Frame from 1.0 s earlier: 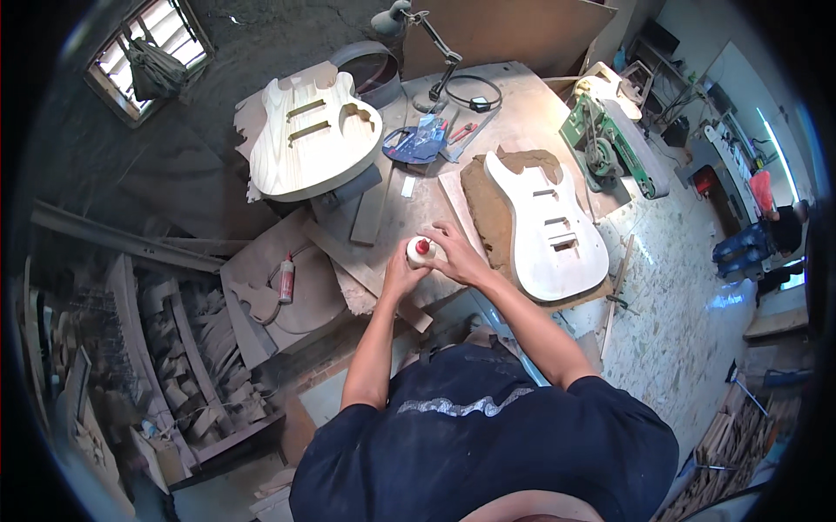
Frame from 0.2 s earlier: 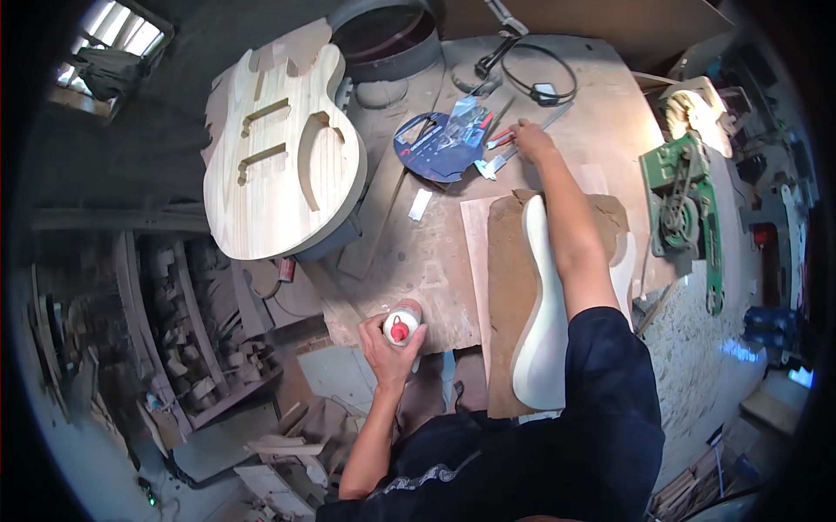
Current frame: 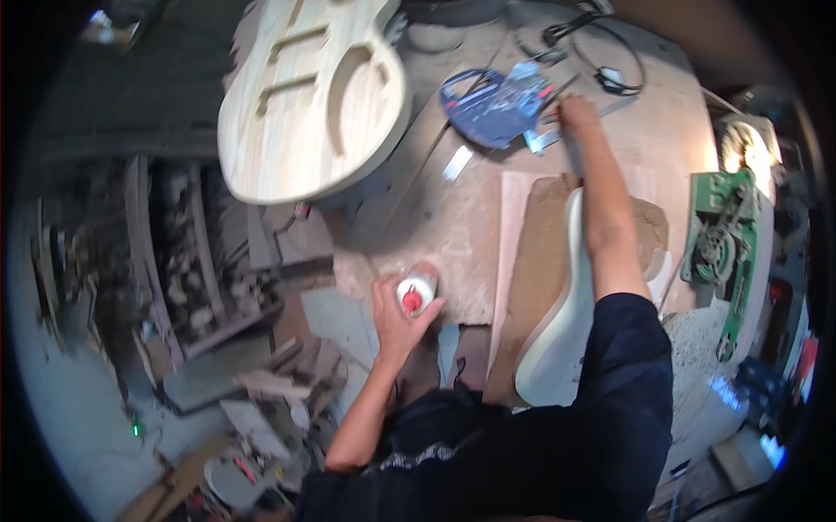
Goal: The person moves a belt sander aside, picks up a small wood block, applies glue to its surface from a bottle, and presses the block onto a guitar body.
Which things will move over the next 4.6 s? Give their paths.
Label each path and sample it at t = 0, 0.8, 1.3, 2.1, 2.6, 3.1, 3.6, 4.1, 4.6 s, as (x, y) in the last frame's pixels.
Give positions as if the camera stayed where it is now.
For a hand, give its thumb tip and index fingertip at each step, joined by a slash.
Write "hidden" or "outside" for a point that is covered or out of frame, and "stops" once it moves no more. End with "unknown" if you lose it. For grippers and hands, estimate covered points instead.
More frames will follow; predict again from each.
red utility knife: (553, 116) (434, 391) (344, 430) (364, 442) (375, 448) (398, 424) (432, 410) (451, 361) (442, 319)
left hand: (442, 301)/(405, 275) (375, 343)/(389, 329) (385, 373)/(417, 356) (399, 374)/(428, 368) (406, 375)/(430, 378) (427, 378)/(451, 360) (445, 370)/(461, 349) (389, 273)/(394, 269) (412, 273)/(420, 263)
right hand: (565, 111)/(564, 104) (491, 313)/(493, 303) (397, 379)/(412, 367) (415, 392)/(422, 387) (437, 395)/(419, 385) (437, 370)/(452, 366) (459, 358)/(472, 357) (469, 328)/(471, 313) (454, 303)/(458, 293)

